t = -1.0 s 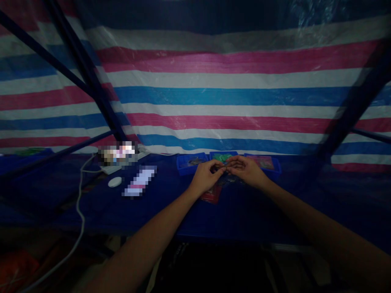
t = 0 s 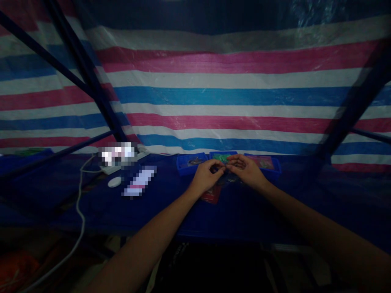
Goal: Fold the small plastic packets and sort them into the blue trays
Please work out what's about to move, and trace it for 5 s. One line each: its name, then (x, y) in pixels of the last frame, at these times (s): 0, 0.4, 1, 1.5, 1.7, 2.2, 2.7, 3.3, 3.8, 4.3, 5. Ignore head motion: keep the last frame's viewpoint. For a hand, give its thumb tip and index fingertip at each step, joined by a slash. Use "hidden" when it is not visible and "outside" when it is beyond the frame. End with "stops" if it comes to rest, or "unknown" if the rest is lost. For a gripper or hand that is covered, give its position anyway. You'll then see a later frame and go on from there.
small clear plastic packet: (225, 165) (225, 165) (225, 165) (226, 166) (225, 164) (226, 165) (223, 167) (223, 169) (232, 161) (231, 161) hidden
left hand: (224, 169)/(225, 167) (224, 168)/(224, 161) (222, 165)/(220, 159) (226, 168)/(227, 164) (221, 164)/(223, 165) (224, 166)/(224, 166) (223, 166)/(220, 161) (224, 169)/(222, 162) (231, 181)/(229, 173) (228, 177)/(227, 167) (205, 161)/(208, 157)
right hand: (228, 167)/(229, 161) (229, 167)/(230, 160) (229, 166)/(231, 160) (227, 170)/(226, 163) (229, 165)/(230, 160) (231, 163)/(231, 161) (228, 168)/(227, 165) (228, 172)/(227, 164) (237, 158)/(237, 156) (238, 158)/(236, 157) (224, 191)/(219, 184)

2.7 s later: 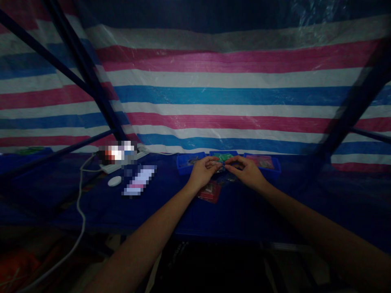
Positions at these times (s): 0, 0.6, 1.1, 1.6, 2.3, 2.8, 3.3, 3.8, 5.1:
small clear plastic packet: (222, 167) (222, 169) (231, 160) (231, 160) hidden hidden hidden hidden hidden
small clear plastic packet: hidden hidden hidden hidden hidden (223, 173) (224, 167) (224, 169) (224, 164)
left hand: (222, 166)/(220, 160) (224, 168)/(222, 161) (231, 181)/(229, 172) (227, 176)/(227, 166) (205, 160)/(208, 156) (213, 162)/(213, 156) (223, 169)/(225, 166) (223, 174)/(224, 173) (223, 165)/(223, 165)
right hand: (227, 167)/(227, 164) (228, 171)/(227, 163) (237, 158)/(236, 156) (238, 158)/(236, 156) (224, 190)/(219, 183) (227, 172)/(222, 171) (227, 171)/(226, 166) (224, 175)/(224, 166) (228, 166)/(228, 165)

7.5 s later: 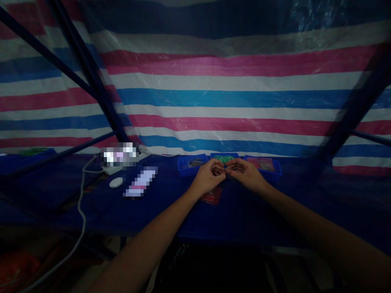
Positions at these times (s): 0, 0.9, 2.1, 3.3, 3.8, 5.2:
small clear plastic packet: (225, 169) (224, 170) (225, 166) (219, 152) (203, 164) hidden
left hand: (225, 175)/(225, 167) (225, 175)/(225, 167) (224, 167)/(223, 166) (235, 197)/(239, 184) (229, 188)/(231, 178) (225, 170)/(225, 166)
right hand: (228, 172)/(227, 166) (228, 171)/(227, 165) (228, 171)/(228, 166) (225, 167)/(220, 152) (206, 169)/(202, 168) (229, 171)/(228, 169)

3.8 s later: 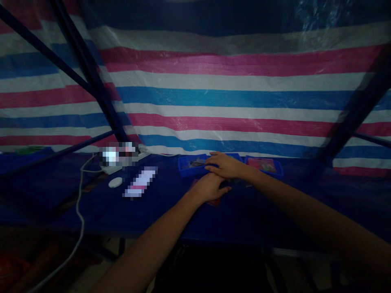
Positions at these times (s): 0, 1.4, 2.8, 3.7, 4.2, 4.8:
left hand: (231, 188)/(233, 179) (227, 171)/(227, 166) (227, 169)/(227, 168) (228, 170)/(224, 170) (228, 169)/(231, 167) (229, 171)/(230, 170)
right hand: (207, 169)/(203, 168) (231, 171)/(230, 169) (232, 171)/(230, 165) (233, 170)/(233, 164) (231, 173)/(228, 165) (233, 169)/(232, 162)

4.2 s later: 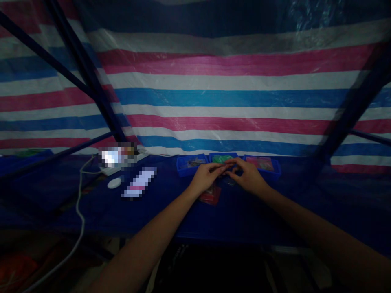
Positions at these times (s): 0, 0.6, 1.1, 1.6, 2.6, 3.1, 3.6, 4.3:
small clear plastic packet: hidden hidden hidden hidden hidden hidden (230, 182) (224, 169)
left hand: (225, 169)/(228, 167) (226, 171)/(227, 170) (221, 171)/(222, 168) (226, 174)/(219, 171) (223, 169)/(221, 166) (211, 166)/(217, 163) (195, 164)/(195, 162) (225, 172)/(225, 167)
right hand: (228, 173)/(225, 165) (230, 168)/(229, 162) (227, 174)/(225, 172) (228, 174)/(226, 166) (231, 166)/(229, 165) (229, 170)/(225, 167) (228, 184)/(227, 181) (229, 170)/(228, 165)

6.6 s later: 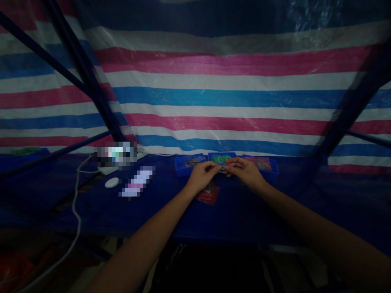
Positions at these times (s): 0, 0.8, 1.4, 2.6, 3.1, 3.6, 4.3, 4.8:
left hand: (221, 168)/(221, 170) (221, 167)/(220, 167) (221, 169)/(222, 170) (219, 169)/(219, 166) (224, 171)/(220, 158) (193, 160)/(195, 160) (221, 173)/(225, 170) (223, 174)/(228, 172)
right hand: (227, 168)/(228, 164) (230, 165)/(233, 158) (229, 166)/(229, 158) (224, 174)/(223, 170) (228, 168)/(228, 162) (230, 175)/(231, 175) (235, 174)/(228, 171) (234, 183)/(226, 182)

